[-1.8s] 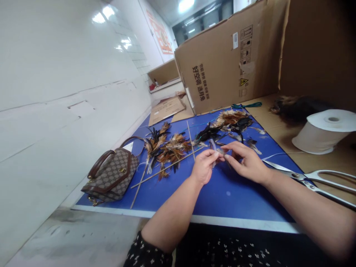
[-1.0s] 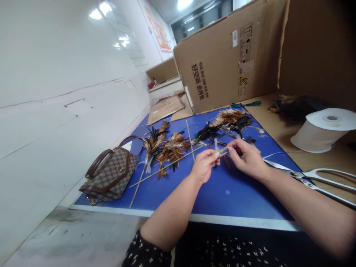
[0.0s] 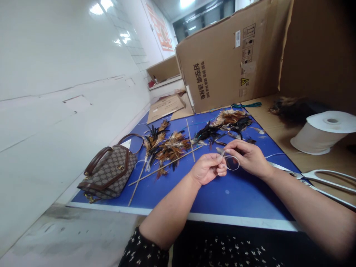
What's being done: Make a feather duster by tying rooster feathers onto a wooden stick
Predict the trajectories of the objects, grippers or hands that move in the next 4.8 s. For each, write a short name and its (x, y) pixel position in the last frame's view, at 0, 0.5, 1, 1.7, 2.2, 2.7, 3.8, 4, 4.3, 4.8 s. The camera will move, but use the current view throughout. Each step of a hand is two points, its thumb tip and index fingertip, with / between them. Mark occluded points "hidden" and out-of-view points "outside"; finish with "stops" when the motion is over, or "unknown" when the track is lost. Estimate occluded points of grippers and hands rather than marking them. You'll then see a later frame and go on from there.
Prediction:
sheer white ribbon: (228, 158) (218, 150) (217, 150) (219, 149) (220, 150) (221, 153) (220, 155) (221, 155) (220, 155) (225, 155)
left hand: (224, 159)/(224, 164) (215, 147)/(216, 149) (217, 147)/(219, 148) (222, 152)/(222, 151) (220, 151)/(219, 153) (224, 156)/(221, 157) (222, 153)/(219, 154) (223, 153)/(218, 150) (218, 149)/(217, 153) (223, 159)/(223, 158)
right hand: (227, 150)/(225, 151) (223, 153)/(222, 155) (221, 155)/(219, 157) (223, 151)/(222, 155) (226, 148)/(224, 148) (222, 153)/(221, 154) (221, 154)/(218, 151) (222, 152)/(221, 154) (226, 148)/(224, 149) (226, 146)/(228, 149)

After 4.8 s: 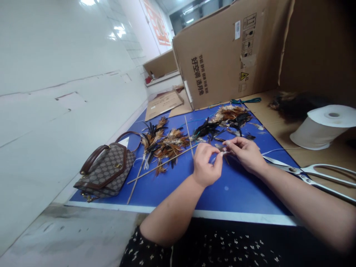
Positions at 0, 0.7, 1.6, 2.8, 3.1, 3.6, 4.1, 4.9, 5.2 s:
sheer white ribbon: (224, 152) (225, 149) (221, 154) (222, 153) (220, 148) (221, 146) (212, 137) (199, 147) (201, 143)
left hand: (222, 155)/(223, 154) (226, 157)/(232, 152) (227, 157)/(223, 160) (210, 146)/(209, 146) (203, 142)/(203, 145) (202, 141)/(199, 146) (188, 132)/(188, 139) (179, 125)/(178, 135) (196, 136)/(195, 140)
right hand: (226, 142)/(227, 145) (226, 142)/(229, 148) (221, 149)/(224, 153) (224, 143)/(226, 151) (224, 144)/(226, 153) (226, 143)/(229, 151) (218, 168)/(211, 155) (202, 172)/(208, 177) (205, 151)/(204, 143)

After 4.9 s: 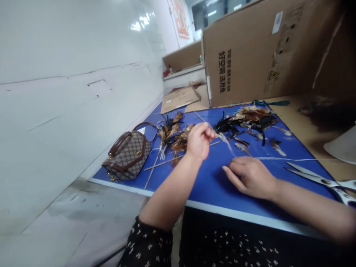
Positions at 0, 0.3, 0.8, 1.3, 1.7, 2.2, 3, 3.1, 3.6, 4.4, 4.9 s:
sheer white ribbon: (228, 145) (230, 141) (232, 151) (229, 151) (226, 156) (227, 160) (244, 147) (243, 149) (230, 161) (222, 164) (234, 169)
thin wooden stick: (174, 159) (174, 159) (174, 159) (185, 153) (89, 118) (167, 111) (243, 109) (243, 111) (205, 136) (195, 136) (210, 141)
left hand: (209, 120)/(206, 130) (228, 133)/(224, 137) (196, 148)/(198, 147) (168, 159)/(170, 160) (147, 144)/(146, 143) (211, 141)/(209, 140) (238, 145)/(234, 144) (236, 147)/(233, 147) (208, 153)/(208, 155) (201, 153)/(204, 155) (214, 160)/(217, 161)
right hand: (227, 170)/(232, 176) (235, 149)/(233, 141) (237, 151)/(236, 152) (235, 151)/(233, 154) (233, 155)/(231, 158) (232, 159)/(231, 162) (252, 142)/(248, 142) (249, 144)/(246, 144) (227, 135)/(225, 137) (221, 127)/(217, 126) (225, 115)/(225, 114)

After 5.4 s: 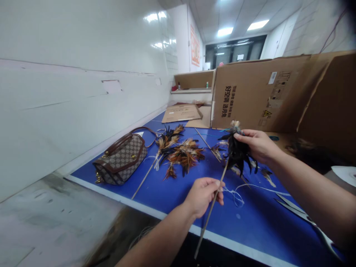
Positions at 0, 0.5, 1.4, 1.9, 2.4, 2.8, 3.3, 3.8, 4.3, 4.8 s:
sheer white ribbon: (238, 197) (237, 187) (242, 197) (246, 202) (246, 201) (247, 208) (248, 194) (235, 192) (219, 172) (216, 170)
thin wooden stick: (219, 189) (207, 202) hidden hidden (200, 222) (210, 219) (207, 216) (203, 213) (196, 200) (193, 199)
bunch of black feathers: (238, 148) (240, 157) (254, 171) (263, 160) (237, 157) (237, 153) (244, 150) (229, 147) (206, 137) (206, 137)
left hand: (222, 181)/(224, 186) (230, 158)/(226, 159) (240, 189)/(241, 186) (249, 188)/(245, 194) (236, 179)/(230, 187) (237, 179)/(234, 184) (235, 168)/(229, 172) (231, 168)/(227, 172) (207, 155)/(204, 158) (207, 154)/(205, 159)
right hand: (233, 136)/(234, 137) (236, 149)/(233, 148) (266, 179)/(262, 183) (257, 182)/(258, 187) (261, 164)/(252, 156) (242, 174)/(238, 178) (230, 163)/(237, 169) (219, 159)/(229, 165) (225, 150)/(226, 154) (218, 149)/(221, 152)

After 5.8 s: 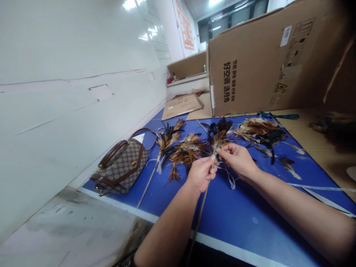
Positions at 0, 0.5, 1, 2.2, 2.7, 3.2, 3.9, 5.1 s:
sheer white ribbon: (231, 179) (231, 180) (230, 179) (230, 178) (225, 154) (227, 152) (224, 153) (233, 170)
thin wooden stick: (200, 214) (200, 213) (201, 211) (202, 209) (203, 200) (206, 194) (208, 194) (205, 202)
bunch of black feathers: (220, 131) (220, 131) (221, 131) (221, 133) (202, 105) (209, 99) (204, 106) (229, 105)
small brown feather tuft: (217, 145) (217, 145) (218, 145) (219, 146) (203, 119) (210, 114) (205, 118) (229, 122)
left hand: (217, 156)/(217, 162) (215, 155)/(215, 160) (219, 157)/(218, 163) (218, 156)/(216, 163) (204, 132)/(205, 138) (208, 131)/(208, 134) (206, 132)/(206, 136) (224, 136)/(219, 142)
right hand: (216, 148)/(221, 154) (215, 150)/(220, 156) (216, 151)/(222, 157) (231, 145)/(234, 154) (195, 181)/(202, 191) (198, 181)/(206, 192) (199, 180)/(206, 191) (221, 150)/(224, 148)

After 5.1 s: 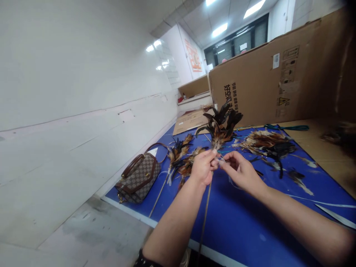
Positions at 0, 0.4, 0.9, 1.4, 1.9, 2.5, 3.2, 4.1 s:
sheer white ribbon: (231, 180) (235, 184) (237, 182) (244, 184) (242, 185) (230, 180) (230, 179) (228, 180)
thin wooden stick: (206, 209) (209, 214) (206, 216) (204, 214) (202, 214) (205, 212) (202, 217) (206, 218)
bunch of black feathers: (223, 124) (227, 129) (235, 133) (230, 135) (230, 135) (235, 139) (237, 140) (233, 143)
small brown feather tuft: (219, 139) (221, 143) (228, 148) (224, 148) (225, 149) (231, 152) (232, 152) (230, 155)
left hand: (220, 150)/(218, 155) (222, 154)/(218, 161) (228, 161)/(221, 166) (224, 160)/(219, 168) (225, 162)/(222, 171) (230, 165)/(227, 176) (225, 173)/(231, 177) (221, 164)/(218, 164)
right hand: (219, 162)/(223, 160) (223, 159)/(225, 162) (228, 158)/(231, 162) (226, 159)/(228, 163) (225, 160)/(227, 167) (223, 159)/(228, 168) (224, 160)/(228, 168) (221, 164)/(227, 170)

